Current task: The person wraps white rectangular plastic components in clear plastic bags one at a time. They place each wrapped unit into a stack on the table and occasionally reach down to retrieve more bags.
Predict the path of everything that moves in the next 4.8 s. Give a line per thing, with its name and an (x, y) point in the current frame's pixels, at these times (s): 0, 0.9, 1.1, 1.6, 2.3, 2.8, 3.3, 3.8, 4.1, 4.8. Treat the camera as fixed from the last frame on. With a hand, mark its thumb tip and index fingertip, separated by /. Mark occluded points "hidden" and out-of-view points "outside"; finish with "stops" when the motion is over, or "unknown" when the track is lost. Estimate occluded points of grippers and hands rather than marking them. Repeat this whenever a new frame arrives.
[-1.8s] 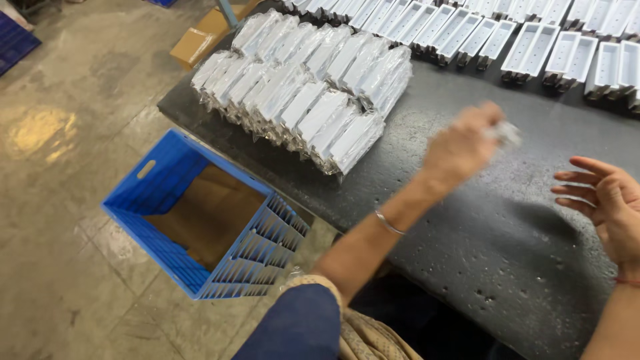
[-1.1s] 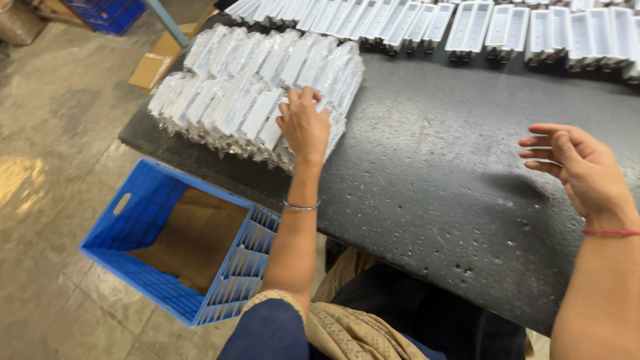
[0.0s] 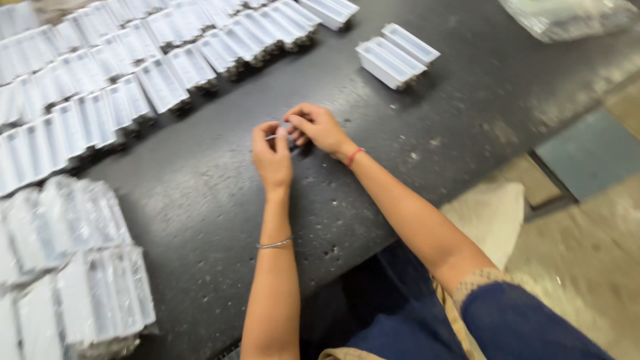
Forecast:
clear plastic bag: hidden hidden hidden hidden hidden (515, 95) (267, 91) (275, 98) (270, 97) (280, 95)
left hand: (279, 128)/(274, 125) (270, 140)/(271, 137) (270, 140)/(272, 136) (283, 131)/(283, 127) (271, 140)/(271, 137) (295, 123)/(275, 106) (241, 82)/(243, 82) (221, 87)/(238, 95) (224, 88)/(235, 95) (234, 89)/(235, 94)
right hand: (287, 115)/(282, 117) (442, 219)/(445, 210) (433, 225)/(454, 206) (452, 228)/(451, 222) (461, 243)/(464, 232) (547, 122)/(568, 106) (296, 55)/(294, 48) (301, 78)/(305, 72) (300, 71)/(305, 69) (310, 67)/(310, 71)

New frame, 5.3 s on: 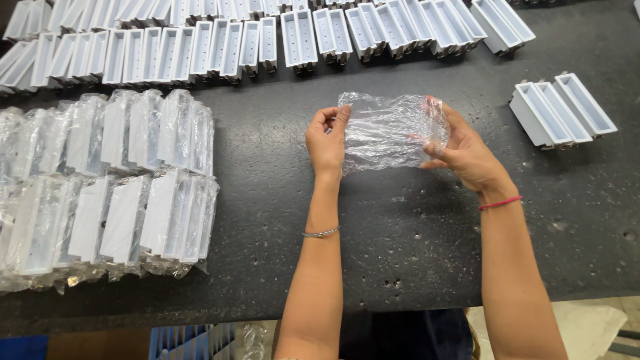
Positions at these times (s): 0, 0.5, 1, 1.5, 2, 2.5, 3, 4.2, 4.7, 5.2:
white rectangular plastic component: (537, 116) (537, 116) (537, 116) (537, 116) (527, 107) (456, 101) (452, 116) (407, 113) (386, 125) (381, 124)
clear plastic bag: (392, 132) (394, 138) (415, 110) (368, 117) (351, 106) (343, 103) (337, 112) (385, 128) (381, 125) (379, 124)
left hand: (348, 107)/(343, 113) (353, 111)/(346, 109) (372, 120)/(365, 127) (404, 127)/(383, 107) (376, 126)/(376, 117) (354, 119)/(357, 103) (373, 114)/(370, 102) (450, 129)/(452, 119) (443, 134)/(450, 115) (441, 133)/(442, 108)
right hand: (422, 148)/(428, 100) (431, 150)/(433, 102) (445, 134)/(463, 86) (397, 155)/(416, 99) (523, 120)/(535, 105) (471, 117)/(478, 114) (475, 111)/(474, 115) (447, 132)/(432, 130) (423, 145)/(420, 150) (418, 151)/(409, 133)

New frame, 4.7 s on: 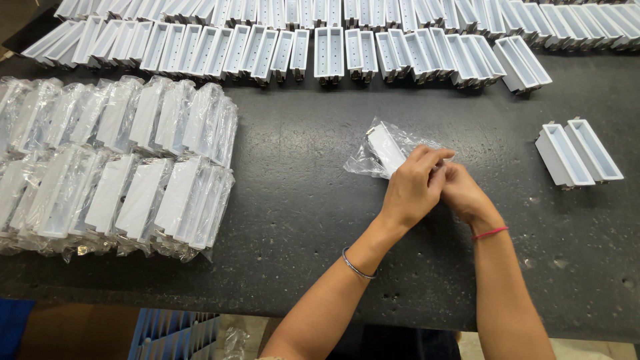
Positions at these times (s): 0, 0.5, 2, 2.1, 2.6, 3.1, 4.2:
white rectangular plastic component: (390, 151) (384, 150) (411, 186) (410, 186) (425, 200) (423, 213) (422, 189)
clear plastic bag: (385, 151) (383, 150) (408, 178) (405, 181) (404, 184) (396, 205) (408, 177)
left hand: (441, 168)/(449, 152) (439, 167)/(442, 144) (414, 149)/(410, 149) (411, 145)/(399, 147) (383, 132)/(383, 124) (376, 158)/(381, 152) (387, 130)/(379, 130)
right hand: (423, 175)/(419, 179) (417, 180)/(410, 162) (419, 172)/(410, 160) (423, 174)/(415, 161) (435, 179)/(423, 173) (424, 191)/(411, 183) (435, 171)/(423, 161)

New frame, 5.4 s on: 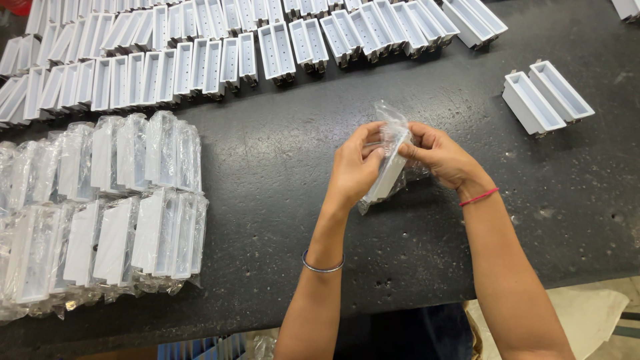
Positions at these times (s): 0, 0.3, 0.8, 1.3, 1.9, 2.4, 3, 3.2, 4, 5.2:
white rectangular plastic component: (386, 168) (387, 170) (383, 150) (393, 151) (391, 149) (398, 149) (399, 149) (401, 148) (402, 153) (394, 147)
clear plastic bag: (388, 158) (390, 153) (390, 138) (406, 140) (403, 138) (409, 139) (409, 141) (408, 141) (407, 150) (397, 145)
left hand: (382, 150)/(382, 123) (394, 150)/(381, 120) (393, 145)/(376, 120) (398, 146)/(385, 120) (398, 147)/(389, 124) (397, 153)/(411, 125) (395, 152)/(406, 126) (396, 149)/(408, 126) (398, 154)/(409, 132) (393, 146)/(400, 126)
right hand: (399, 147)/(390, 132) (403, 151)/(392, 132) (414, 139)/(407, 115) (440, 109)/(439, 111) (416, 137)/(405, 122) (414, 130)/(413, 122) (411, 129)/(411, 126) (412, 131)/(410, 127) (418, 142)/(405, 132) (410, 139)/(404, 127)

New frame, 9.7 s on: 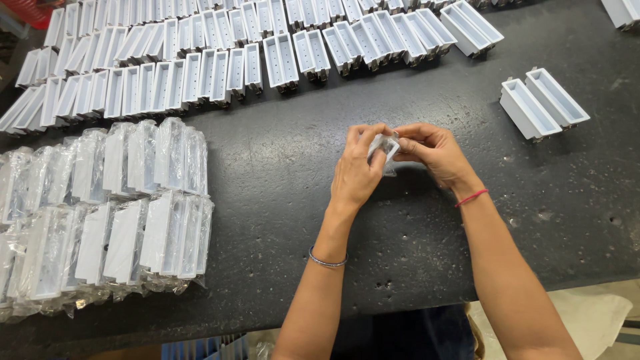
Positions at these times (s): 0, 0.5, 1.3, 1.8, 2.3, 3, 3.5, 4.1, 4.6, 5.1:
white rectangular plastic component: (384, 150) (389, 150) (358, 127) (98, 209) (86, 223) hidden hidden hidden hidden hidden
clear plastic bag: (385, 149) (390, 149) (359, 126) (98, 209) (86, 223) hidden hidden hidden hidden hidden
left hand: (381, 149)/(387, 131) (386, 153)/(390, 132) (363, 125)/(347, 117) (110, 192)/(87, 176) (121, 207)/(77, 189) (72, 260)/(8, 294) (210, 212)/(178, 197) (353, 222)/(347, 196) (370, 202)/(367, 183) (402, 182)/(399, 155)
right hand: (402, 141)/(395, 131) (407, 143)/(400, 135) (424, 127)/(419, 117) (415, 141)/(409, 136) (409, 139)/(404, 134) (414, 159)/(407, 149) outside/(620, 326) (504, 308)/(508, 307) (535, 273)/(546, 263) (535, 307)/(555, 302)

